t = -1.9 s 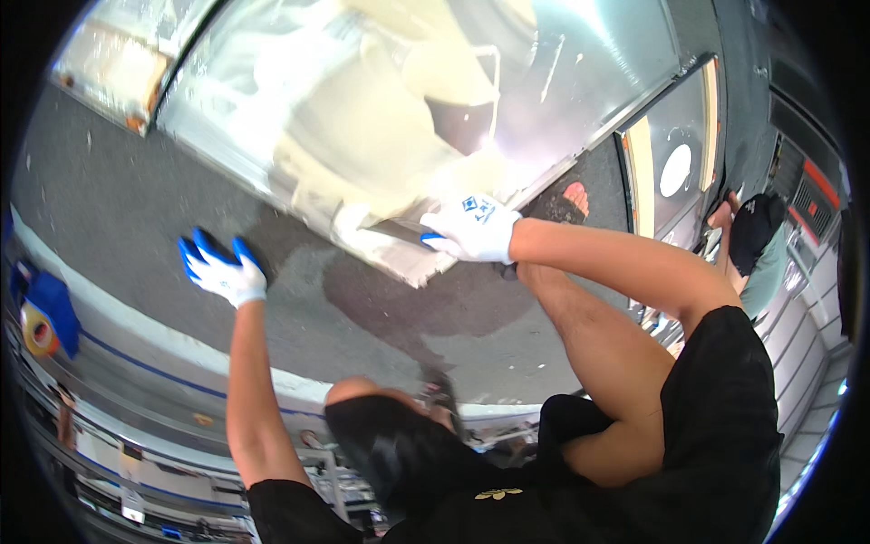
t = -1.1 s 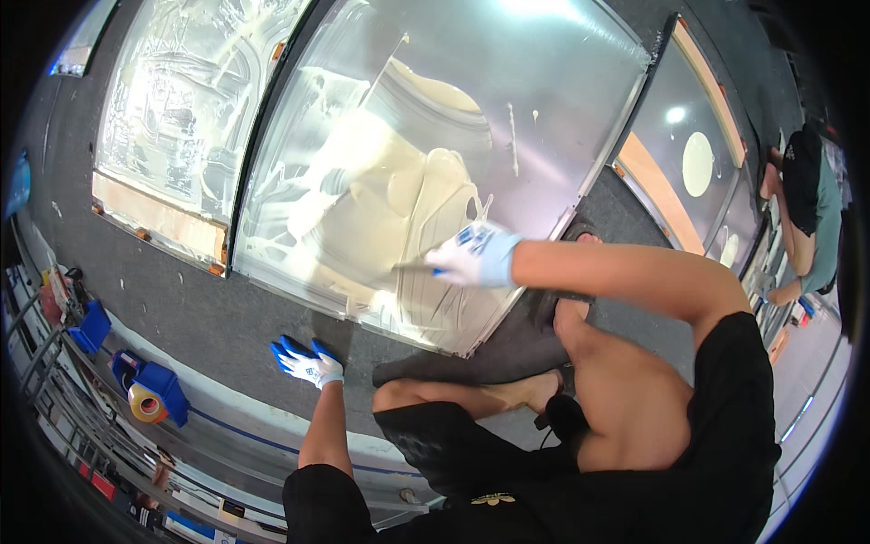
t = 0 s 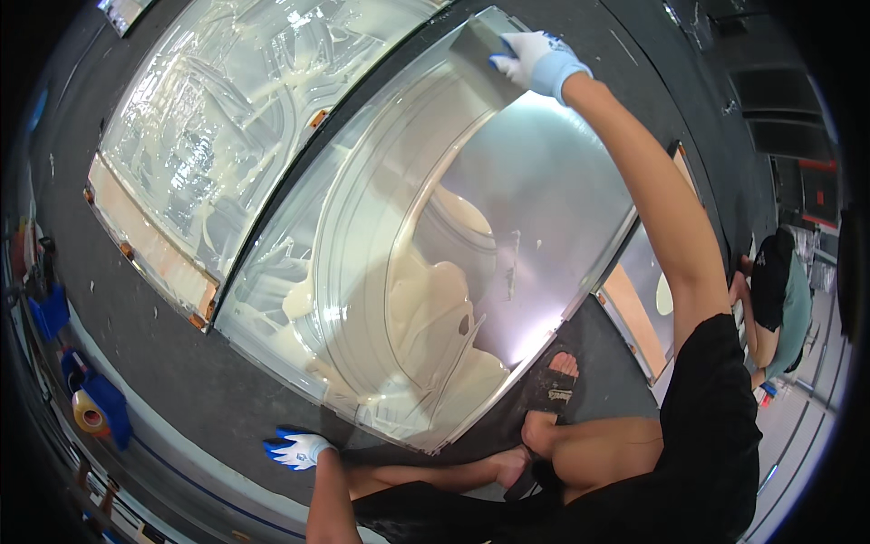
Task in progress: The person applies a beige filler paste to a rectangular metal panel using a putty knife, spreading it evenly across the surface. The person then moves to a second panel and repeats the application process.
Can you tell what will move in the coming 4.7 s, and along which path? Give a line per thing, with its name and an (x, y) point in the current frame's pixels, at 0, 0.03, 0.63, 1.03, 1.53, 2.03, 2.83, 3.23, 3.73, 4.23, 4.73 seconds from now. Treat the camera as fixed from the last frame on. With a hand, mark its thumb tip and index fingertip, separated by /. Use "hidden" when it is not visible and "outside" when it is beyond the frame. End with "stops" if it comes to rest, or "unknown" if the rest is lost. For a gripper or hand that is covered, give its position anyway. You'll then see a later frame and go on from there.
wide metal putty knife: (483, 49) (470, 56) (440, 55) (544, 57) (609, 149) (589, 88) (394, 240) (455, 81) (419, 359) (424, 363) (406, 119)
right hand: (495, 60)/(501, 48) (482, 72)/(488, 61) (446, 72)/(454, 64) (558, 54)/(564, 54) (620, 147)/(623, 149) (598, 99)/(604, 96) (422, 247)/(425, 236) (468, 87)/(470, 73) (454, 354)/(444, 344) (448, 349)/(447, 340) (429, 120)/(430, 107)

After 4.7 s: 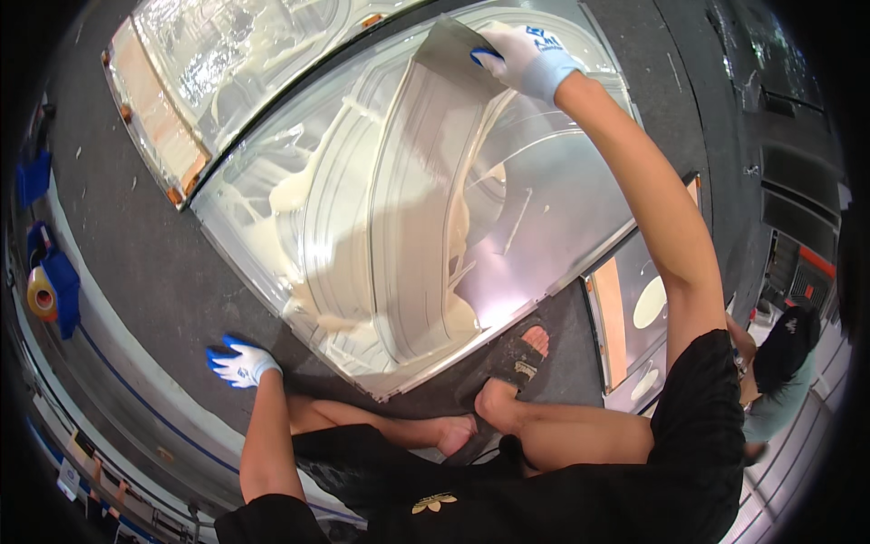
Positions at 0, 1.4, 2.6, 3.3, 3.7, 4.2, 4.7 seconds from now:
wide metal putty knife: (457, 52) outside (600, 37) (627, 153) (653, 169) (592, 66) (567, 24)
right hand: (480, 59)/(483, 49) (560, 13)/(567, 13) (606, 35)/(616, 49) (640, 159)/(637, 176) (662, 172)/(659, 180) (603, 66)/(599, 81) (578, 23)/(574, 38)

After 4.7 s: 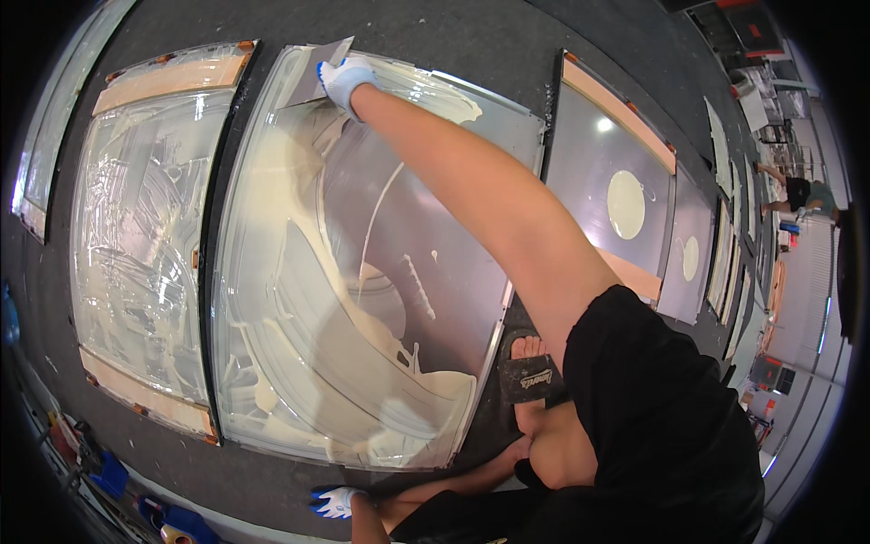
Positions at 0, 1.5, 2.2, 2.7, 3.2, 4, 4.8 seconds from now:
wide metal putty knife: (317, 73) (543, 143) (519, 99) (521, 103) (490, 208) (364, 319) (415, 113)
right hand: (320, 65)/(338, 73) (556, 140)/(561, 157) (535, 104)/(540, 98) (537, 110)/(538, 100) (515, 230)/(521, 225) (393, 322)/(403, 312) (446, 133)/(446, 119)

